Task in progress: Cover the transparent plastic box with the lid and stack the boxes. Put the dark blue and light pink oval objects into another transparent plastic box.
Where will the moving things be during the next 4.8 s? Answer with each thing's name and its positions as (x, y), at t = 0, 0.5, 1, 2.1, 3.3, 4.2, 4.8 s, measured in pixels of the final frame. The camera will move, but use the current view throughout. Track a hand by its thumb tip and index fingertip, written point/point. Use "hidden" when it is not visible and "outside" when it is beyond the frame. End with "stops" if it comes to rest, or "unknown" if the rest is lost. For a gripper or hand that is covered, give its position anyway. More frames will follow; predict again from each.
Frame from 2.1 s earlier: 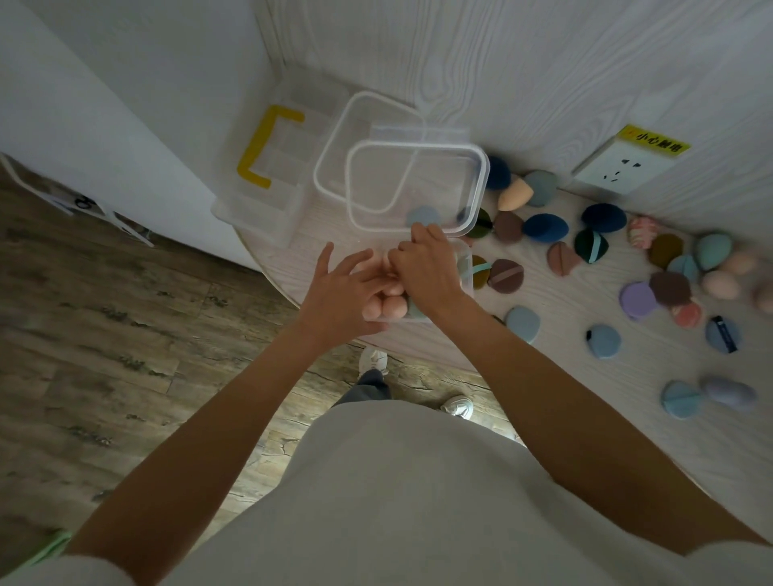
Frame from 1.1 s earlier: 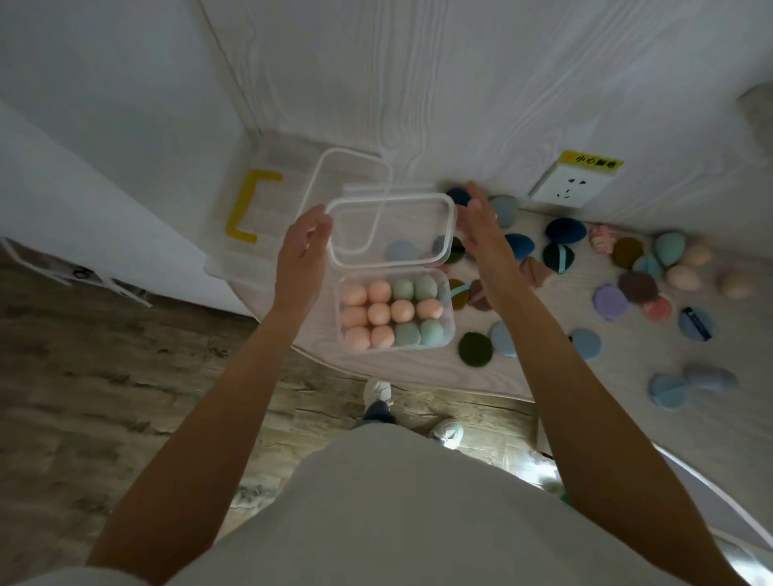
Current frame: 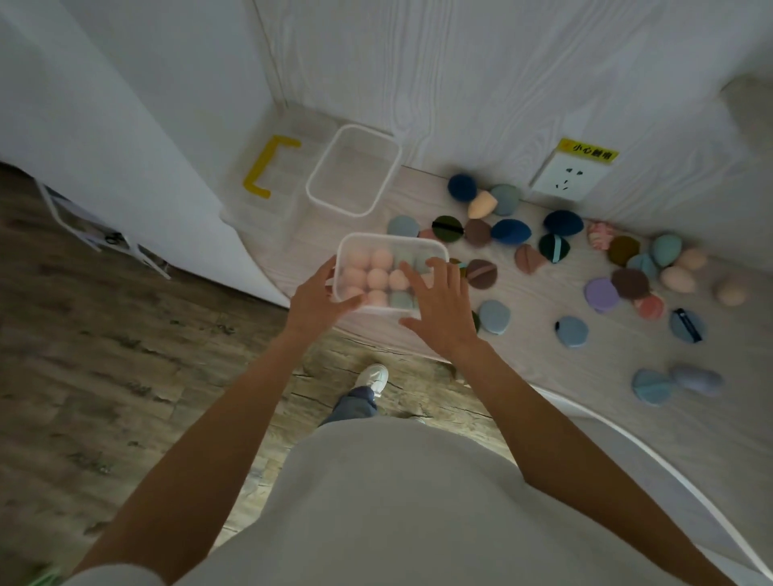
clear lidded box of pink and green sponges: (389, 275) (395, 279) (455, 204) (378, 166) stops
clear plastic box with white-rimmed hinged lid: (354, 172) (354, 172) (355, 210) (347, 264) (365, 242) (357, 244) (357, 244)
dark blue oval sponge: (461, 186) (461, 186) (461, 186) (461, 186) (461, 186) (461, 186) (421, 195)
left hand: (370, 297)/(345, 258) (348, 233)/(335, 216) (363, 241)/(362, 237) (311, 280)/(297, 273) (313, 247)/(321, 254) (385, 213)/(393, 209) (461, 194)/(472, 177)
right hand: (400, 324)/(409, 265) (440, 289)/(447, 293) (494, 239)/(492, 242) (382, 271)/(397, 253) (387, 270)/(377, 232) (439, 210)/(458, 178) (509, 241)/(515, 210)

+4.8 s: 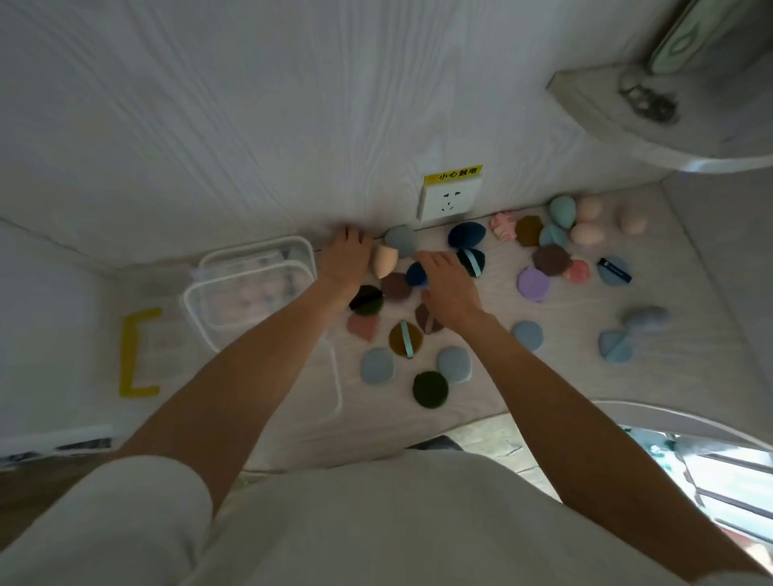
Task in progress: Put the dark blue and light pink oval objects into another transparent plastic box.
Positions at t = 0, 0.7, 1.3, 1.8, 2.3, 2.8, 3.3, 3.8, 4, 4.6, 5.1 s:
dark blue oval sponge: (318, 298) (264, 369) (264, 420) (267, 428) (264, 439) (269, 434) hidden hidden hidden hidden hidden
dark blue oval sponge: (417, 274) (321, 341) (313, 374) (315, 387) (295, 401) (290, 417) (292, 397) (296, 394) (294, 395) (304, 400) (309, 397)
light orange oval sponge: (384, 260) (384, 260) (384, 260) (384, 260) (384, 260) (384, 260) (379, 268) (355, 315) (319, 370) (317, 392) (328, 385)
left hand: (359, 260)/(360, 237) (283, 373)/(256, 351) (270, 429)/(270, 402) (253, 439)/(272, 413) (270, 453)/(273, 425) (279, 447)/(277, 407) (285, 426)/(281, 401) (295, 421)/(285, 398) (293, 417)/(284, 386) (303, 421)/(302, 391) (315, 412)/(311, 388)
right hand: (429, 284)/(418, 251) (310, 359)/(315, 326) (324, 388)/(306, 368) (318, 393)/(297, 372) (305, 411)/(291, 401) (296, 399)/(293, 386) (389, 282)/(368, 256) (352, 326)/(367, 300) (317, 383)/(316, 353) (318, 376)/(330, 375) (445, 288)/(443, 275)

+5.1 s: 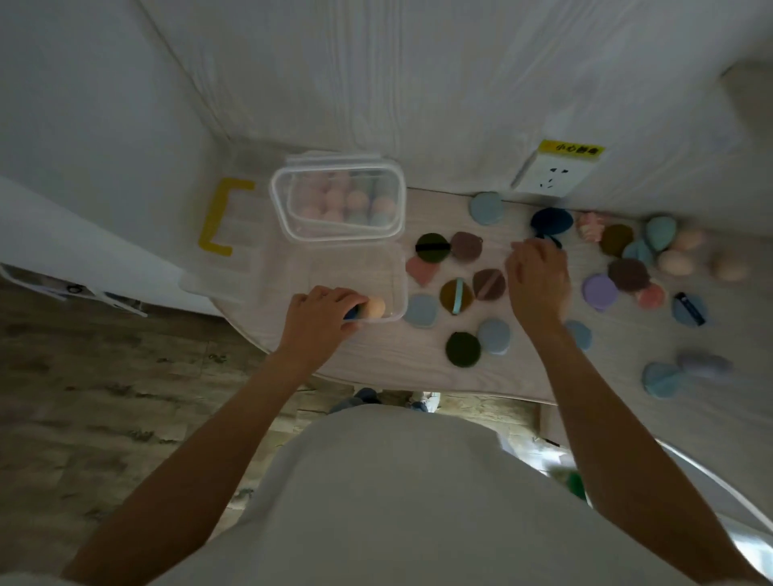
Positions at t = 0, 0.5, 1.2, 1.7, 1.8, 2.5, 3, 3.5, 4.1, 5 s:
navy oval sponge: (551, 221) (542, 228) (382, 280) (385, 305) (384, 308) (387, 307) (403, 301) stops
gray-lavender oval sponge: (703, 364) (703, 364) (703, 364) (703, 364) (703, 364) (703, 364) (703, 364) (703, 364) (720, 369) (696, 322)
left hand: (355, 325)/(358, 303) (360, 322)/(359, 303) (357, 324)/(364, 295) (356, 317)/(352, 306) (355, 315)/(353, 306) (353, 322)/(359, 295) (359, 324)/(365, 292) (370, 323)/(374, 297) (450, 334)/(458, 305) (673, 277)/(689, 254)
right hand: (517, 259)/(518, 248) (559, 237)/(555, 213) (390, 291)/(384, 265) (388, 297)/(384, 301) (384, 300)/(379, 303) (395, 295)/(379, 291) (433, 287)/(416, 278) (592, 357)/(585, 338) (689, 369)/(709, 347) (687, 328)/(707, 310)

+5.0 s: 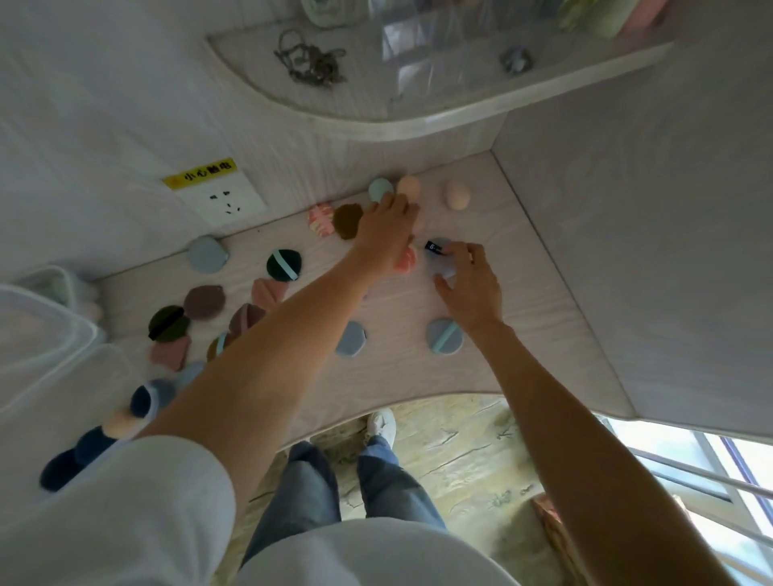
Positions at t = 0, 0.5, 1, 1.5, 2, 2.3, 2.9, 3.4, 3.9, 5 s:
gray-lavender oval sponge: (444, 265) (314, 318) (99, 385) (89, 395) (95, 406) (97, 408) (104, 410) (104, 409) (95, 417) (95, 417)
light pink oval sponge: (413, 222) (202, 330) (50, 425) (69, 431) (80, 432) (76, 433) (85, 430) (76, 431) (64, 440) (64, 440)
light green oval sponge: (380, 190) (380, 190) (380, 190) (380, 190) (380, 190) (380, 190) (380, 190) (380, 190) (380, 190) (307, 279)
peach-pink oval sponge: (455, 195) (455, 195) (455, 195) (455, 195) (455, 195) (455, 195) (455, 195) (455, 195) (455, 195) (417, 276)
left hand: (410, 232)/(412, 204) (212, 341)/(184, 321) (41, 440)/(26, 422) (53, 439)/(53, 427) (58, 436)/(55, 429) (45, 435)/(51, 431) (51, 439)/(53, 425) (38, 440)/(43, 424) (215, 342)/(224, 324) (323, 285)/(297, 269)
right hand: (438, 275)/(447, 249) (299, 323)/(320, 290) (100, 399)/(101, 370) (76, 412)/(85, 387) (75, 422)/(86, 397) (81, 426)/(81, 399) (81, 415)/(88, 395) (78, 421)/(67, 392) (286, 326)/(293, 317) (410, 293)/(415, 279)

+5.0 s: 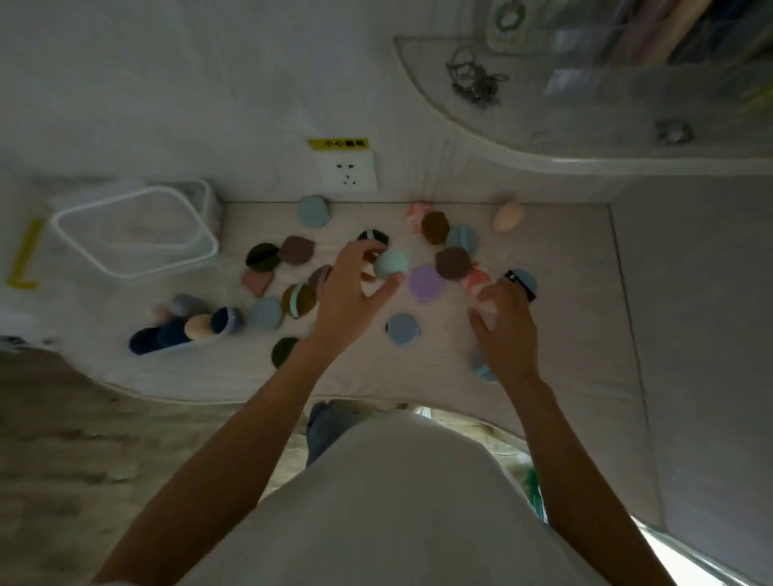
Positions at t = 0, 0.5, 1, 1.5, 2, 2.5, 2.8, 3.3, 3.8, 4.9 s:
light green oval sponge: (390, 263) (161, 286) (207, 299) (209, 302) stops
peach-pink oval sponge: (486, 297) (295, 289) (250, 271) (191, 260) (196, 289) stops
peach-pink oval sponge: (508, 216) (508, 216) (508, 216) (508, 216) (508, 216) (508, 216) (508, 216) (508, 216) (512, 229) (156, 300)
left hand: (402, 274)/(385, 251) (167, 295)/(150, 278) (203, 310)/(204, 294) (197, 303)/(195, 304) (193, 336)/(196, 307) (197, 354)/(196, 317) (198, 352)/(188, 297) (347, 326)/(350, 294) (358, 327)/(359, 293) (177, 359)/(164, 320)
right hand: (473, 311)/(483, 300) (285, 297)/(290, 276) (245, 277)/(257, 261) (191, 272)/(191, 247) (204, 294)/(205, 292) (192, 290)/(202, 295) (232, 272)/(228, 268) (474, 265)/(474, 245) (502, 255)/(488, 229) (183, 310)/(176, 302)

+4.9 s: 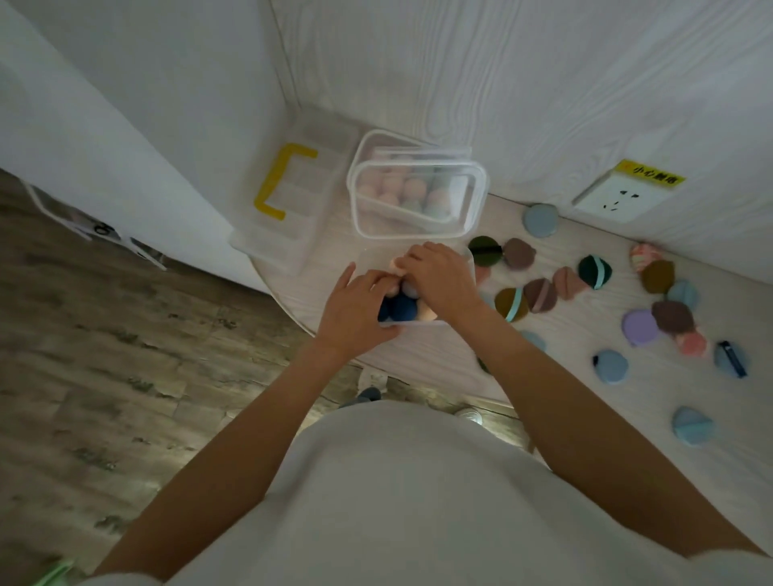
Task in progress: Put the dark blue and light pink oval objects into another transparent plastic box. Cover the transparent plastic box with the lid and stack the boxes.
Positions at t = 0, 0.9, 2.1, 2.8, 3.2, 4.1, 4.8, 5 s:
clear plastic box with white-rimmed hinged lid: (411, 285) (411, 285) (415, 284) (418, 272) (413, 161) (414, 151) stops
clear case with yellow handle: (294, 190) (294, 190) (294, 190) (294, 190) (294, 190) (294, 190) (386, 297) (386, 300)
dark blue oval sponge: (383, 309) (383, 309) (375, 303) (367, 289) (365, 177) (367, 161) stops
dark blue oval sponge: (403, 307) (403, 307) (400, 306) (397, 295) (394, 186) (394, 171) stops
light orange oval sponge: (426, 311) (426, 311) (426, 308) (426, 301) (421, 192) (420, 180) stops
navy oval sponge: (450, 308) (450, 308) (447, 310) (454, 303) (448, 198) (445, 187) stops
gray-lavender oval sponge: (409, 288) (409, 288) (414, 285) (414, 273) (410, 161) (411, 154) stops
light pink oval sponge: (388, 285) (388, 285) (388, 283) (387, 269) (383, 155) (386, 148) stops
light green oval sponge: (437, 287) (437, 287) (437, 288) (442, 278) (440, 169) stops
peach-pink oval sponge: (423, 263) (423, 263) (428, 264) (432, 252) (433, 143) stops
peach-pink oval sponge: (397, 265) (398, 266) (403, 264) (404, 250) (402, 135) stops
left hand: (394, 328)/(393, 285) (406, 322)/(397, 278) (387, 310)/(357, 262) (379, 293)/(354, 249) (363, 173)/(349, 146) (326, 241)/(299, 178) (358, 294)/(344, 281) (354, 289)/(347, 274)
right hand: (415, 282)/(409, 271) (422, 244)/(410, 235) (436, 350)/(449, 292) (467, 286)/(482, 261) (460, 173)/(485, 149) (410, 229)/(408, 216) (382, 304)/(407, 257) (400, 317)/(419, 290)

